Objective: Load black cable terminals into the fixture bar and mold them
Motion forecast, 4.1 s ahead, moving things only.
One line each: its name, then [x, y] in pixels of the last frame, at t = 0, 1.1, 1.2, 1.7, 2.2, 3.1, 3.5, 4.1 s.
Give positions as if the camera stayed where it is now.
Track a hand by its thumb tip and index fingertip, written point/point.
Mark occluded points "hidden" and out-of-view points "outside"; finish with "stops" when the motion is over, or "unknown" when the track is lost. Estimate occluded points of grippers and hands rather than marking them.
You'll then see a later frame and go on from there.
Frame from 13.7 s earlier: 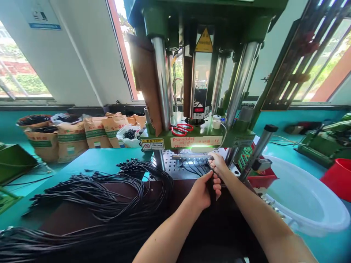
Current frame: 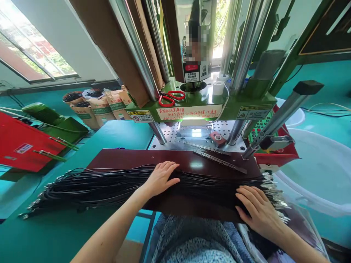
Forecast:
small bunch of black cables with metal terminals: hidden hidden hidden hidden [240, 180] [230, 178] [214, 224] [200, 223]
large bundle of black cables with metal terminals: [156, 187] [151, 186] [154, 184] [164, 185] [143, 183] stops
left hand: [178, 179]/[179, 166] [217, 177]/[213, 174] [218, 181]/[213, 174] [213, 167]/[210, 166] [219, 184]/[217, 190] [219, 190]/[207, 193] unknown
right hand: [239, 203]/[232, 195] [246, 207]/[242, 192] [235, 213]/[226, 195] [240, 209]/[232, 198] [252, 178]/[246, 166] [279, 197]/[255, 167] [205, 212]/[193, 217] [196, 188]/[189, 184]

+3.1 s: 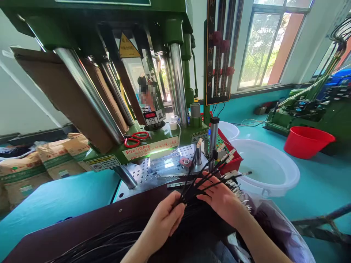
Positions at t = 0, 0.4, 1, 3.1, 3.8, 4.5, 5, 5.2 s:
metal fixture bar: [184, 183] [184, 183] [184, 183] [181, 189] [177, 206] [179, 206] [182, 204] [179, 207]
small bunch of black cables with metal terminals: [195, 188] [193, 240] [186, 255] [161, 259] [170, 261] outside stops
right hand: [223, 186]/[208, 172] [183, 233]/[174, 247] [173, 214]/[167, 217] [201, 196]/[201, 198] [191, 223]/[189, 209] [193, 221]/[190, 207] [195, 217]/[193, 206] [194, 220]/[191, 209]

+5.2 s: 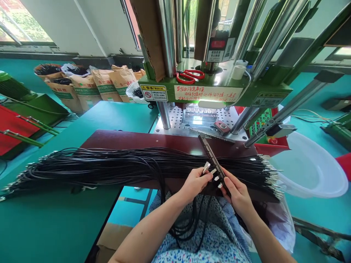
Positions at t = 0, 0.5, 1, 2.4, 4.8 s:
metal fixture bar: [214, 162] [214, 163] [211, 165] [206, 170] hidden
small bunch of black cables with metal terminals: [202, 196] [199, 198] [198, 197] [191, 199] [209, 132]
left hand: [216, 173]/[208, 179] [202, 163]/[200, 170] [206, 167]/[201, 174] [195, 161]/[189, 177] [210, 125]/[212, 126]
right hand: [224, 177]/[219, 168] [223, 176]/[219, 168] [220, 178]/[216, 168] [219, 182]/[214, 174] unknown

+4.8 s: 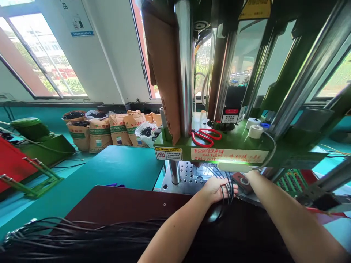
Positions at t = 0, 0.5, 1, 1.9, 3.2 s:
left hand: [228, 180]/[231, 182] [209, 170]/[204, 164] [206, 167]/[205, 165] [217, 171]/[215, 169] [217, 167]/[213, 162]

